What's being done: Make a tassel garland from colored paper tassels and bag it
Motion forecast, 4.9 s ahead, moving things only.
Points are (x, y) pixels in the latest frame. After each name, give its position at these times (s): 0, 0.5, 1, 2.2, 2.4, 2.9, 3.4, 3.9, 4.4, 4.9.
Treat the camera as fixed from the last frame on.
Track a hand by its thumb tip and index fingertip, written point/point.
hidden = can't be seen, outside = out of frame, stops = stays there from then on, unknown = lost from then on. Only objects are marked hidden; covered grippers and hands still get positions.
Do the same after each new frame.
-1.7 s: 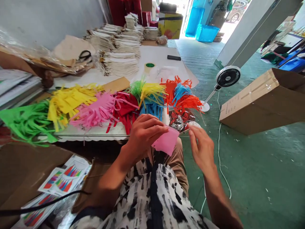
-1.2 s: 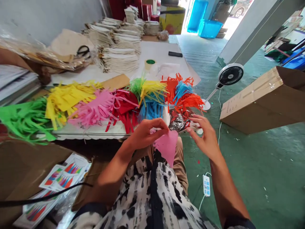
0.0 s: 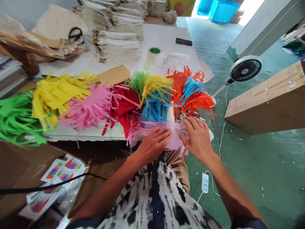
pink fringed paper tassel: (171, 135) (168, 132) (169, 131) (173, 132) (172, 132) (161, 130) (170, 132) (171, 133) (164, 134) (166, 134)
left hand: (166, 145)/(175, 136) (162, 137)/(164, 135) (163, 129)/(161, 130) (171, 144)/(175, 137) (170, 144)/(173, 140) (145, 131)/(144, 134) (169, 150)/(174, 137) (167, 148)/(173, 140) (156, 144)/(159, 136) (159, 138)/(158, 139)
right hand: (179, 134)/(179, 120) (181, 140)/(176, 133) (179, 131)/(178, 132) (192, 132)/(191, 125) (177, 146)/(172, 136) (177, 145)/(175, 136) (185, 142)/(184, 132) (183, 149)/(181, 146) (177, 143)/(173, 141) (176, 137)/(175, 136)

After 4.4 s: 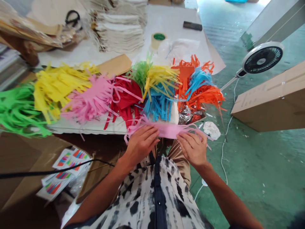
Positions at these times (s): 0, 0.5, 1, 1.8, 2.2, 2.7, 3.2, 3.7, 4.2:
pink fringed paper tassel: (167, 130) (169, 130) (167, 130) (176, 129) (167, 129) (171, 130) (168, 134) stops
left hand: (158, 140)/(162, 132) (162, 135)/(161, 135) (159, 128)/(154, 131) (167, 134)/(172, 132) (151, 135)/(159, 135) (169, 137)/(172, 133) (161, 138)/(163, 134) (159, 137)/(159, 136) (158, 131)/(156, 133)
right hand: (181, 140)/(177, 137) (180, 134)/(179, 133) (177, 129)/(181, 133) (192, 132)/(190, 124) (180, 139)/(174, 131) (175, 137)/(173, 130) (176, 139)/(174, 137) (178, 137)/(176, 136) (176, 134)/(178, 136)

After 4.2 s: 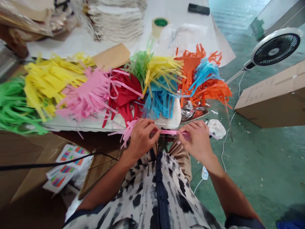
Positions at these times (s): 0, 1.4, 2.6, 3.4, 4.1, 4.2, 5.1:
pink fringed paper tassel: (168, 132) (171, 134) (171, 135) (170, 135) (169, 135) (169, 134) (155, 169)
left hand: (159, 129)/(157, 131) (168, 137)/(170, 133) (164, 138)/(169, 137) (163, 133)/(159, 133) (162, 139)/(169, 136) (163, 139)/(168, 137) (172, 158)/(167, 153)
right hand: (178, 132)/(180, 134) (176, 137)/(174, 135) (179, 139)/(174, 138) (178, 135)/(179, 136) (176, 140)/(170, 135) (174, 140)/(170, 134) (174, 145)/(169, 146)

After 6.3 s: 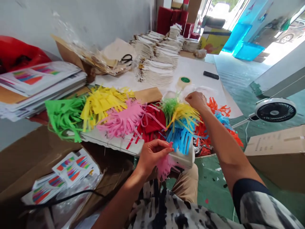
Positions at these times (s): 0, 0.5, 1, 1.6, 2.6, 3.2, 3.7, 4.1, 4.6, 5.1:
pink fringed paper tassel: (164, 163) (166, 163) (165, 165) (163, 172) (169, 180) (174, 187) (176, 165) (203, 95) (189, 110) (189, 110)
left hand: (174, 150)/(169, 149) (175, 149)/(172, 147) (172, 150)/(169, 149) (175, 168)/(172, 166) (183, 182)/(178, 170) (188, 179)/(186, 179) (182, 168)/(179, 172) (165, 151)/(165, 155) (116, 125)/(119, 125) (110, 121)/(115, 123)
right hand: (186, 99)/(186, 99) (180, 105)/(183, 102) (191, 98)/(188, 94) (179, 169)/(178, 154) (185, 176)/(183, 173) (188, 173)/(186, 175) (188, 157)/(183, 156) (193, 114)/(187, 105) (139, 116)/(139, 118) (126, 119)/(127, 121)

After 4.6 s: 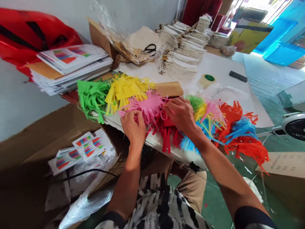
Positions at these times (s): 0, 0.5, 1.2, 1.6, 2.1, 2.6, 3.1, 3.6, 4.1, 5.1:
pink fringed paper sheet: (148, 104) (143, 108) (150, 107) (171, 85) (207, 149) outside (210, 208) (209, 170) (207, 171) (202, 166)
left hand: (140, 112)/(141, 113) (134, 108)/(137, 110) (145, 101)/(147, 101) (143, 101)/(144, 100) (195, 170)/(209, 157) unknown
right hand: (164, 107)/(163, 110) (148, 109)/(147, 111) (153, 95)/(152, 99) (191, 68)/(189, 71) (206, 165)/(212, 165) outside (225, 204)/(231, 210) (222, 168)/(222, 167) (216, 187)/(210, 177) (214, 173)/(210, 173)

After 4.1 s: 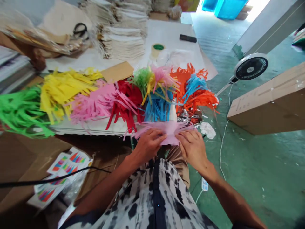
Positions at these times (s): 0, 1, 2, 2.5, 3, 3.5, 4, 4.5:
pink fringed paper sheet: (169, 132) (163, 130) (163, 130) (170, 129) (161, 130) (167, 129) (162, 134) (164, 131)
left hand: (161, 140)/(168, 136) (155, 132)/(154, 132) (153, 128)/(150, 132) (157, 136)/(167, 134) (141, 137)/(152, 137) (164, 139)/(169, 130) (156, 136)/(159, 135) (156, 132)/(155, 134)
right hand: (180, 141)/(175, 136) (174, 131)/(174, 133) (171, 126)/(177, 131) (188, 128)/(185, 118) (175, 140)/(171, 132) (172, 139)/(171, 131) (173, 138)/(167, 134) (176, 134)/(175, 133)

